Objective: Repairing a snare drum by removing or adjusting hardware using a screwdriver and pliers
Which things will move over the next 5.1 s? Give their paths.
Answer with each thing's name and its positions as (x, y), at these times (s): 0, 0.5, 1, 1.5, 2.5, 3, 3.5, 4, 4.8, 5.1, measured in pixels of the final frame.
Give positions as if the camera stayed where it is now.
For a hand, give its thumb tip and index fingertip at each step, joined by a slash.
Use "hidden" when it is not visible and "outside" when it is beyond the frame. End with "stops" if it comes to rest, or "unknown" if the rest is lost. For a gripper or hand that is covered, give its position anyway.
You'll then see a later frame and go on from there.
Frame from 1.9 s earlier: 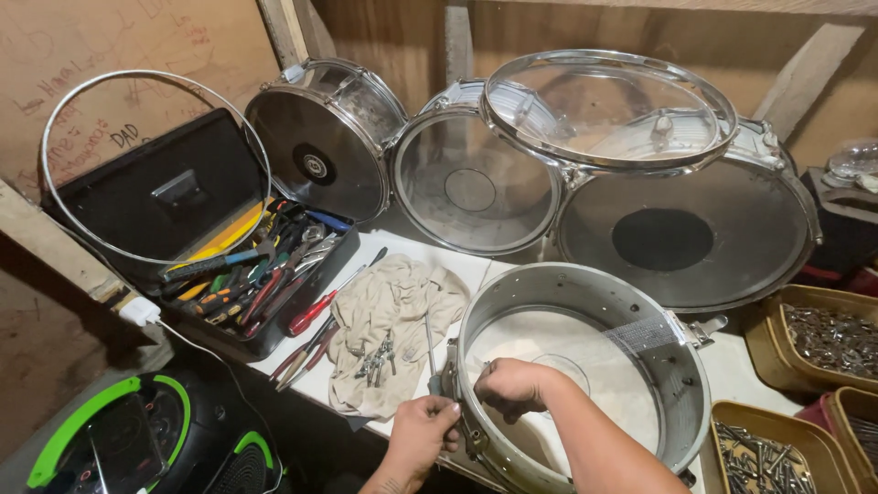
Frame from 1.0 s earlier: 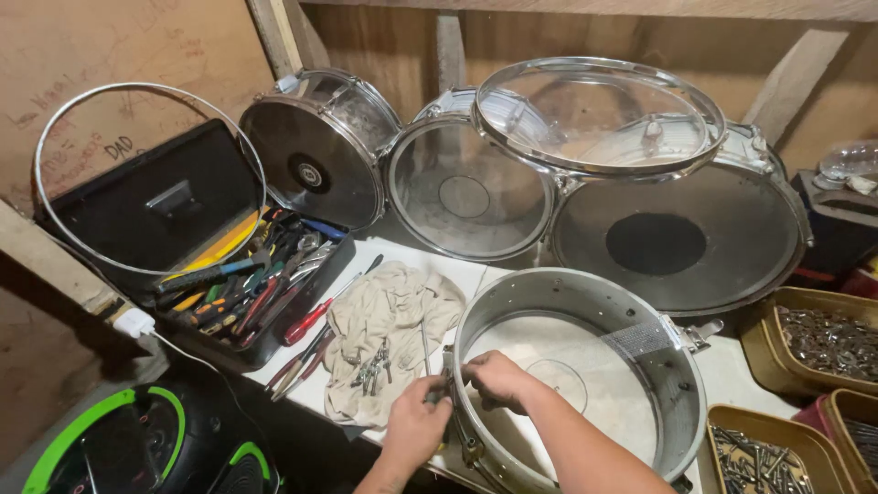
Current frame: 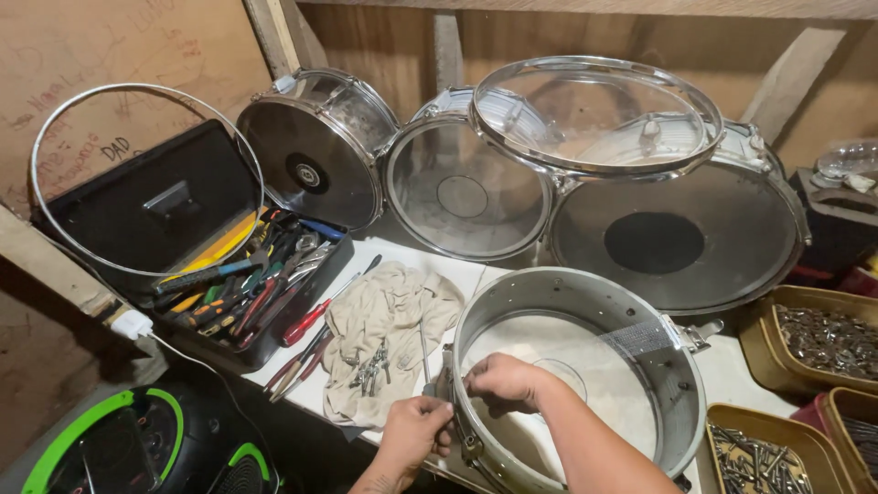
left hand: (453, 406)/(453, 413) (451, 406)/(453, 419) (447, 411)/(456, 413) (449, 408)/(454, 417) (449, 404)/(441, 428) (449, 402)/(450, 424) (451, 407)/(452, 418) (451, 412)/(450, 419) (448, 403)/(446, 427) (447, 404)/(448, 428)
right hand: (474, 392)/(466, 396) (475, 407)/(483, 407) (470, 409)/(477, 409) (476, 409)/(481, 403) (473, 403)/(481, 402) (454, 405)/(470, 413) (457, 404)/(469, 413) (454, 407)/(464, 417) stops

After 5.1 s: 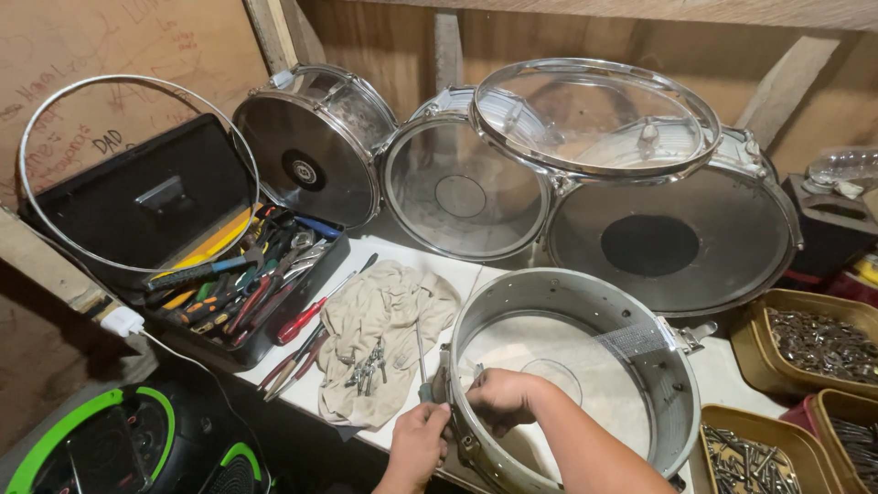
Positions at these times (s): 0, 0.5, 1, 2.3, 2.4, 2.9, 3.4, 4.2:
chrome drum lug: (447, 413) hidden hidden (421, 384) (433, 383) stops
left hand: (446, 404)/(447, 428) (428, 399)/(436, 411) (537, 424)/(539, 422) (431, 390)/(430, 373) (445, 396)/(442, 367) (444, 389)/(447, 379) (447, 393)/(452, 369) (448, 392)/(449, 376)
right hand: (458, 408)/(467, 421) (484, 384)/(488, 398) (567, 410)/(584, 419) (534, 375)/(515, 372) (503, 432)/(486, 430) outside (482, 366)/(474, 382) (484, 372)/(469, 386)

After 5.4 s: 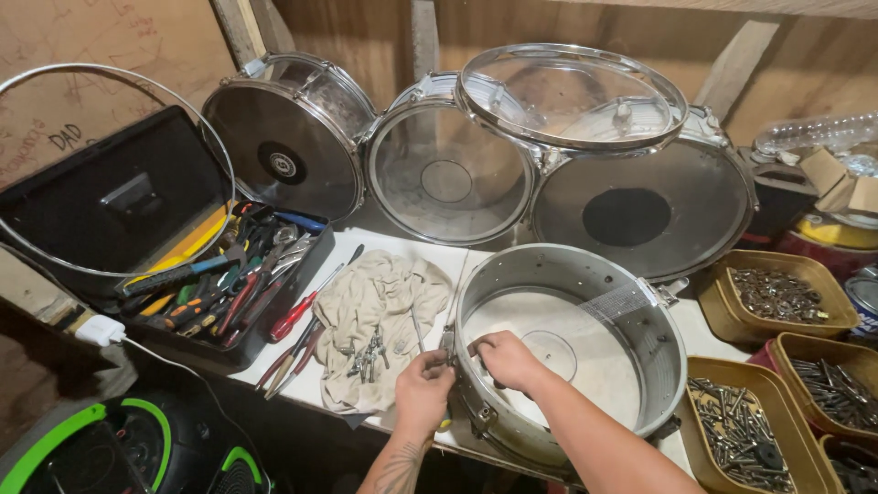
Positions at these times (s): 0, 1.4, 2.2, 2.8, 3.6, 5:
left hand: (450, 370)/(447, 357) (450, 370)/(447, 359) (450, 371)/(448, 360) (452, 371)/(450, 362) (445, 369)/(447, 363) (496, 352)/(484, 348)
right hand: (484, 346)/(469, 360) (480, 347)/(482, 367) (473, 346)/(479, 364) (485, 347)/(475, 366) (487, 342)/(474, 343) (499, 340)/(488, 324)

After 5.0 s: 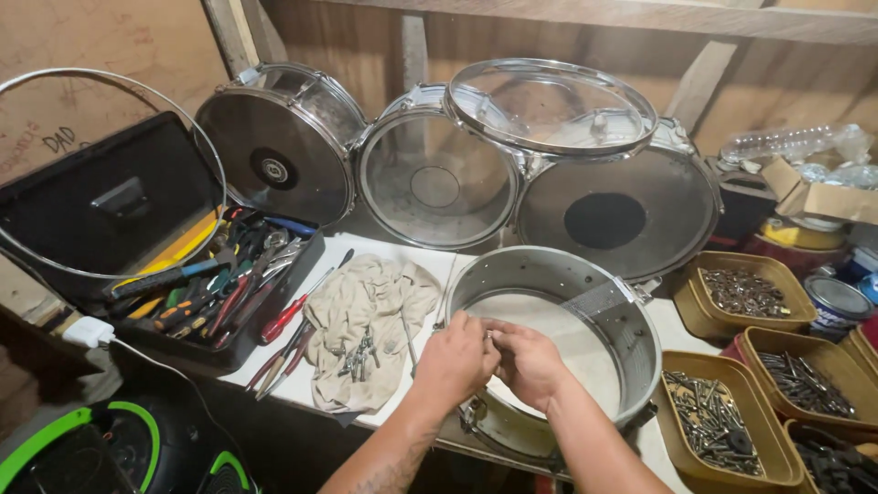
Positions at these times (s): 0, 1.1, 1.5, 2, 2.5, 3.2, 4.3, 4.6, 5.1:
chrome drum lug: hidden (432, 480) (427, 365) (436, 374) (432, 365) stops
small screw with washer: hidden (448, 478) (460, 458) (462, 429) (497, 371) (474, 419) (458, 326) stops
left hand: (488, 346)/(476, 342) (439, 482)/(434, 470) (437, 372)/(430, 352) (438, 362)/(442, 366) (447, 373)/(448, 350) (451, 374)/(444, 352) (445, 372)/(439, 358) stops
right hand: (490, 336)/(479, 321) (449, 476)/(447, 487) (462, 447)/(468, 470) (464, 428)/(465, 438) (496, 371)/(491, 376) (477, 419)/(473, 423) (465, 321)/(467, 336) stops

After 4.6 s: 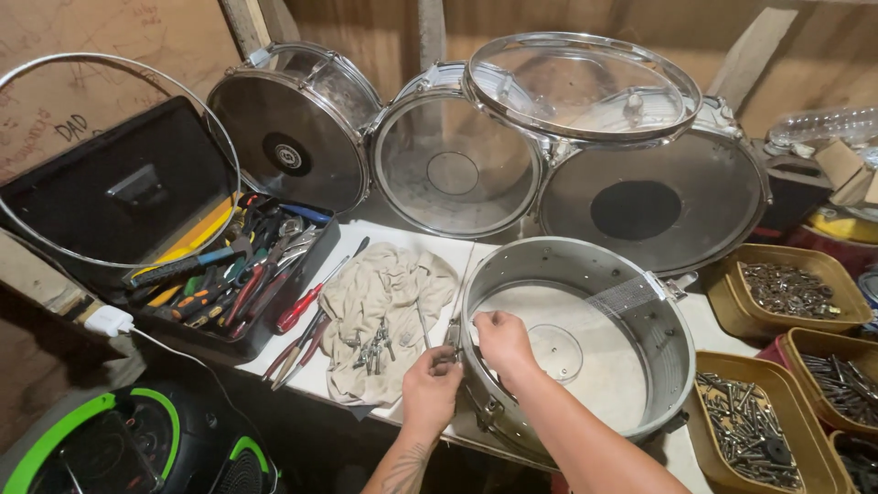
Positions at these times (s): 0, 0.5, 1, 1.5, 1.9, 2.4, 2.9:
chrome drum lug: (447, 361) (446, 360) (446, 360) (444, 360) (439, 359) (431, 389) hidden
small screw with washer: (475, 321) (474, 320) (475, 320) (462, 419) (456, 404) (451, 399) (531, 336)
left hand: (459, 366)/(455, 353) (457, 367)/(454, 354) (456, 359)/(454, 351) (453, 367)/(452, 353) (451, 368)/(453, 351) (431, 383)/(439, 373) (379, 396)/(364, 365)
right hand: (481, 316)/(480, 334) (479, 313)/(481, 333) (480, 312)/(477, 333) (470, 422)/(466, 418) (458, 402)/(451, 404) (452, 393)/(453, 412) (537, 336)/(533, 355)

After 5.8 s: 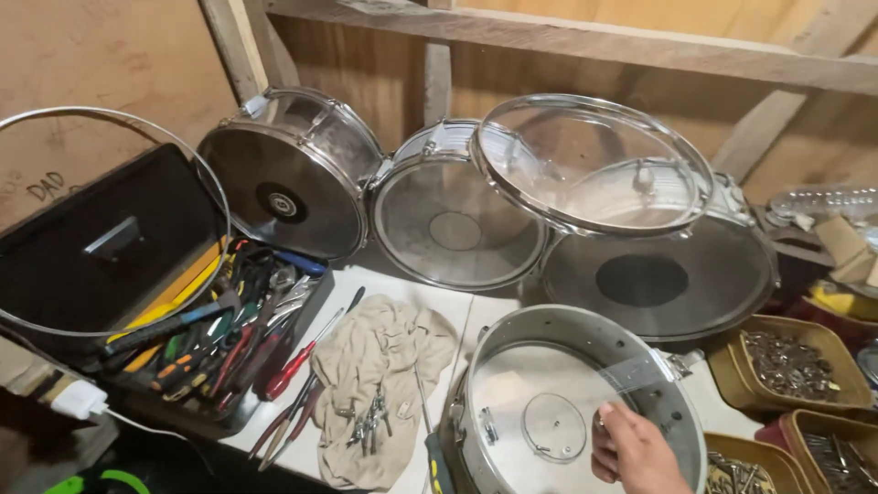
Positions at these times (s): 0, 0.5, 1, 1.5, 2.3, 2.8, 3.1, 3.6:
small screw with washer: (602, 413) (631, 421) outside outside (493, 399) (500, 400) (514, 393) outside
right hand: (604, 402)/(611, 430) (632, 413)/(641, 446) outside outside (500, 399)/(495, 423) (504, 402)/(501, 419) (518, 389)/(507, 411) outside

